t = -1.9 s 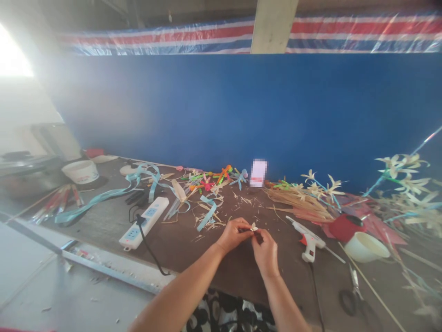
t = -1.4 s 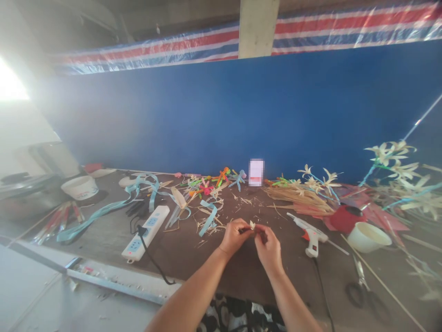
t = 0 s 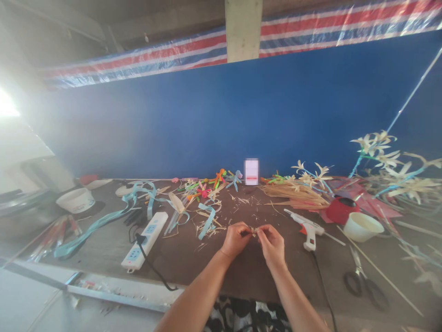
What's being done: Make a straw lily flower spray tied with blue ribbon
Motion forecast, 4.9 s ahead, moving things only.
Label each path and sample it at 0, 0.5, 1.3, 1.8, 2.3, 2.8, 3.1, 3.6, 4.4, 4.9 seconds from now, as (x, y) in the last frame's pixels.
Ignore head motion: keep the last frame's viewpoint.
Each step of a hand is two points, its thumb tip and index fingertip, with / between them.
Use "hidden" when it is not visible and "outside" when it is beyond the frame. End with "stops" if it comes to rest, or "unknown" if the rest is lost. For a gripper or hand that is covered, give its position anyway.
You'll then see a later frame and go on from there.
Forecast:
small straw lily flower: (253, 231) (253, 230) (253, 230) (255, 231) (236, 214) (235, 211) (236, 211) (238, 211) (244, 214) (243, 214)
small straw petal: hidden hidden hidden hidden hidden (244, 201) (244, 203) (247, 214) stops
left hand: (252, 234)/(254, 236) (254, 234)/(257, 233) (254, 234)/(255, 236) (253, 234)/(256, 238) (241, 219)/(243, 219) (239, 215)/(241, 215) (240, 215)/(243, 215) (242, 215)/(245, 215) (245, 218)/(248, 221) (245, 217)/(249, 220)
right hand: (259, 230)/(259, 232) (259, 229)/(259, 231) (261, 227)/(258, 230) (260, 228)/(258, 231) (256, 211)/(256, 211) (248, 202)/(248, 203) (245, 204)/(246, 208) (249, 216)/(250, 218) (247, 218)/(249, 222) (248, 217)/(249, 222)

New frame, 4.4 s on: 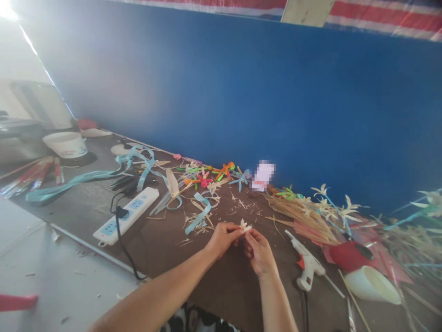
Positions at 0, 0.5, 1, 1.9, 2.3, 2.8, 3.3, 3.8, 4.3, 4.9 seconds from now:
white hot glue gun: (308, 263) (308, 263) (308, 263) (308, 263) (308, 263) (308, 263) (308, 263) (308, 263) (307, 259) (285, 248)
right hand: (247, 232)/(247, 236) (248, 232)/(247, 236) (246, 232)/(247, 234) (244, 234)/(242, 232) (245, 233)/(243, 231) (242, 234)/(240, 234) (243, 233)/(241, 235) (243, 233)/(240, 233) (309, 269)/(317, 279) (288, 270)/(292, 261)

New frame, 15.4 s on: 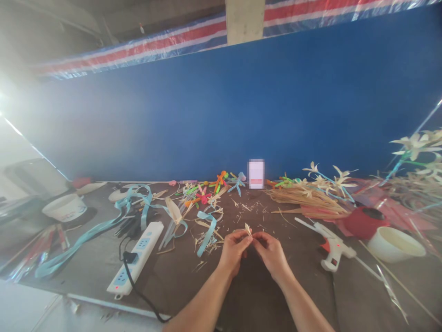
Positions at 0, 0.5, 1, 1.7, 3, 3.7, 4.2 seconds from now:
small straw lily flower: (248, 230) (250, 237) stops
left hand: (251, 238)/(254, 235) (250, 239)/(254, 236) (250, 243)/(257, 236) (253, 243)/(258, 245) (249, 245)/(254, 247) stops
right hand: (252, 240)/(250, 239) (256, 239)/(254, 237) (258, 239)/(261, 247) (258, 239)/(263, 247) (257, 245)/(254, 246) stops

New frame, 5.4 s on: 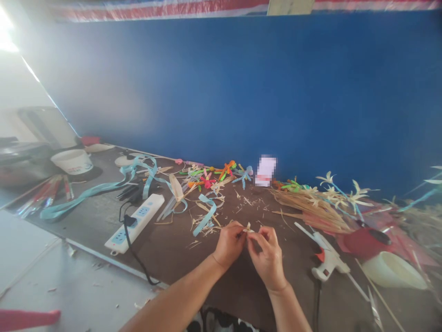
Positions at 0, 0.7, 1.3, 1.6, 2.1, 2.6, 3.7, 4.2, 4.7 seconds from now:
small straw lily flower: (248, 229) (252, 232) (240, 220) (245, 223) (236, 214) (252, 229) (254, 233) (254, 235) (255, 237)
left hand: (246, 233)/(250, 238) (248, 235)/(254, 235) (242, 223)/(248, 223) (248, 228)/(253, 227) (241, 221)/(243, 221) (253, 232)/(256, 234) (253, 238)/(256, 239) (251, 237)/(256, 241) (251, 238)/(254, 243)
right hand: (253, 240)/(248, 238) (258, 233)/(257, 239) (251, 235)/(248, 238) (251, 236)/(249, 237) (280, 229)/(278, 227) (258, 226)/(256, 224) (259, 230)/(257, 236) (257, 230)/(258, 239) (257, 231)/(259, 240)

